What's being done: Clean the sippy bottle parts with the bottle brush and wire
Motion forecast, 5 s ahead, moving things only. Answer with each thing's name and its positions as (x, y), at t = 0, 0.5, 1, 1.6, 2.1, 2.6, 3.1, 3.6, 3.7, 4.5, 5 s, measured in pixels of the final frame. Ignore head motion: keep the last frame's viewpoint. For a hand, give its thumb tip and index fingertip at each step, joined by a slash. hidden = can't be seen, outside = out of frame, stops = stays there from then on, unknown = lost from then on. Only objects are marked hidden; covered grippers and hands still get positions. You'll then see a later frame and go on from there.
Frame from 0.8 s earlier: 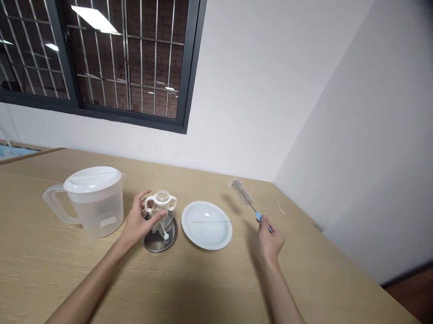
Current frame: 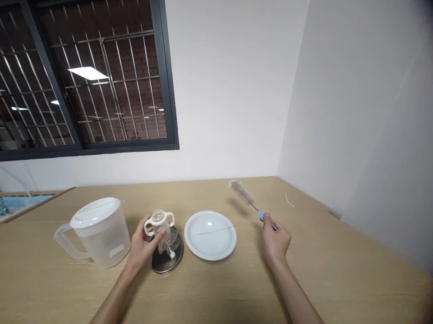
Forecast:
clear sippy bottle with white handles: (160, 228) (174, 219) (192, 221) (195, 222) (192, 241) (192, 279) (189, 276) stops
bottle brush with blue handle: (253, 205) (255, 204) (255, 204) (257, 204) (240, 217) (231, 223) (233, 233) stops
left hand: (162, 230)/(153, 215) (173, 224)/(177, 209) (192, 220)/(205, 224) (192, 221)/(206, 225) (194, 245)/(181, 217) (195, 294)/(186, 252) (188, 291)/(176, 249) (164, 223)/(164, 238) (163, 223)/(162, 238) (150, 228)/(148, 241) (157, 230)/(153, 243)
right hand: (266, 213)/(261, 219) (268, 212)/(261, 218) (270, 211)/(261, 218) (271, 211)/(261, 219) (252, 216)/(250, 227) (240, 228)/(241, 232) (251, 219)/(248, 227) (251, 218)/(249, 228) (251, 218)/(249, 227) (248, 219)/(256, 233) (249, 219)/(251, 229)

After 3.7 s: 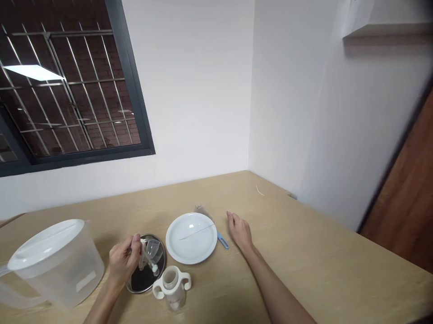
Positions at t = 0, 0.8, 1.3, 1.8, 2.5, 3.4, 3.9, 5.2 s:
weighted straw with clear disc: (150, 259) (150, 259) (150, 259) (150, 259) (150, 259) (150, 259) (149, 259) (161, 257)
left hand: (139, 237)/(139, 253) (125, 246)/(124, 260) (134, 246)/(130, 262) (138, 248)/(137, 255) (133, 242)/(134, 250) (137, 248)/(138, 252) (138, 249)/(137, 254) (141, 258)/(143, 257)

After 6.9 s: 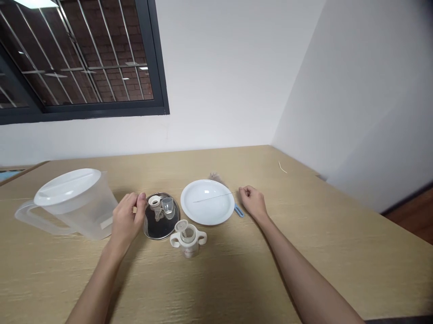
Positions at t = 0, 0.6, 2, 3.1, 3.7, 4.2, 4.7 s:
white screw collar ring: (155, 201) (155, 201) (155, 201) (155, 204) (150, 204) (142, 199) (136, 198)
left hand: (144, 197)/(145, 204) (158, 207)/(154, 207) (150, 201)/(150, 203) (152, 210)/(155, 197) (153, 211)/(153, 200) (147, 203)/(145, 195) (143, 202)/(139, 195)
right hand: (241, 188)/(244, 197) (241, 188)/(242, 197) (240, 188)/(242, 196) (241, 188)/(243, 196) (243, 187)/(245, 195) (204, 183)/(208, 185) (165, 216)/(156, 208)

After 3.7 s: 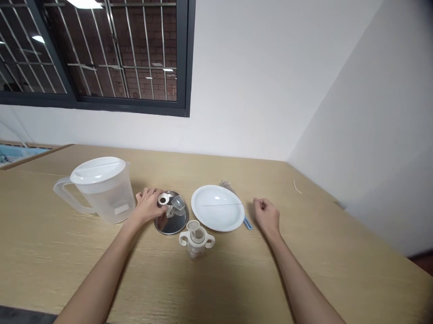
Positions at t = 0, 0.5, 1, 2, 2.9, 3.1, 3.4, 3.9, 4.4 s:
white screw collar ring: (164, 199) (159, 192) (155, 191) (163, 192) (167, 193) (167, 192) (169, 193) (169, 196) (166, 192)
clear silicone nipple: (169, 212) (169, 212) (171, 206) (168, 193) (168, 193) (168, 193) (170, 194) (171, 195) (167, 192)
left hand: (164, 205)/(165, 196) (160, 197)/(159, 189) (156, 196)/(154, 188) (164, 199)/(165, 188) (169, 199)/(167, 189) (171, 196)/(167, 188) (170, 198)/(169, 189) (170, 199)/(169, 193) (171, 198)/(166, 187)
right hand: (255, 198)/(256, 207) (221, 188)/(223, 190) (175, 213)/(167, 204) (171, 197)/(170, 189) (168, 195)/(168, 188) (172, 192)/(171, 188) (171, 194)/(170, 189) (171, 195)/(172, 192) (171, 181)/(174, 181)

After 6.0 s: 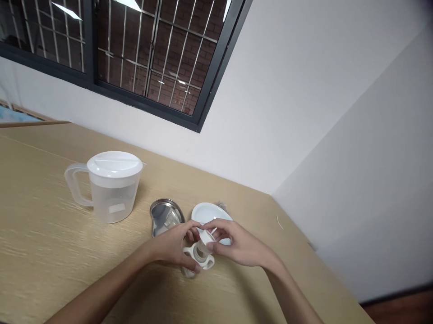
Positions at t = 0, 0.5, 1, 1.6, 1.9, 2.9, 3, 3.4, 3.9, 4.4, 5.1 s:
white screw collar ring: (206, 238) (210, 239) (207, 240) (208, 243) (210, 242) (196, 217) (195, 218) (196, 219) (196, 222) (197, 221) (201, 221)
clear silicone nipple: (209, 234) (212, 236) (209, 238) (211, 236) (213, 237) (196, 218) (195, 219) (196, 220) (196, 223) (197, 222) (201, 221)
left hand: (200, 276)/(205, 231) (205, 262)/(205, 228) (205, 259)/(203, 225) (206, 261)/(206, 230) (207, 251)/(207, 235) (198, 221)/(193, 222) (197, 222)/(193, 221) (197, 223)/(193, 223) (196, 224)/(192, 226) (199, 223)/(194, 225) (198, 224)/(194, 222)
right hand: (211, 245)/(201, 230) (215, 250)/(203, 228) (210, 253)/(202, 233) (212, 251)/(206, 232) (216, 236)/(215, 229) (203, 215)/(202, 215) (200, 220)/(200, 216) (200, 222)/(201, 218) (198, 217)/(200, 217) (198, 215)/(201, 216) (203, 223)/(205, 215)

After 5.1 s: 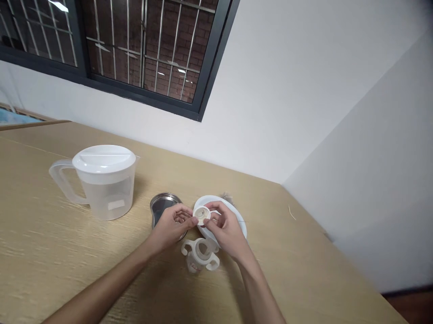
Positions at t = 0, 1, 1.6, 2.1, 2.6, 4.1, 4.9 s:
white screw collar ring: (202, 216) (204, 222) (227, 224) (211, 244) (207, 247) (199, 250) (198, 250)
clear silicone nipple: (202, 216) (204, 222) (226, 224) (218, 240) (211, 243) hidden hidden
left hand: (199, 219)/(195, 217) (197, 219)/(197, 231) (207, 247)/(203, 221) (206, 275)/(206, 244) (208, 273)/(205, 244) (204, 271)/(199, 246) (202, 275)/(199, 246)
right hand: (204, 219)/(206, 209) (211, 234)/(209, 209) (231, 227)/(224, 214) (215, 255)/(203, 234) (211, 258)/(199, 240) (212, 247)/(199, 260) (186, 247)/(213, 250)

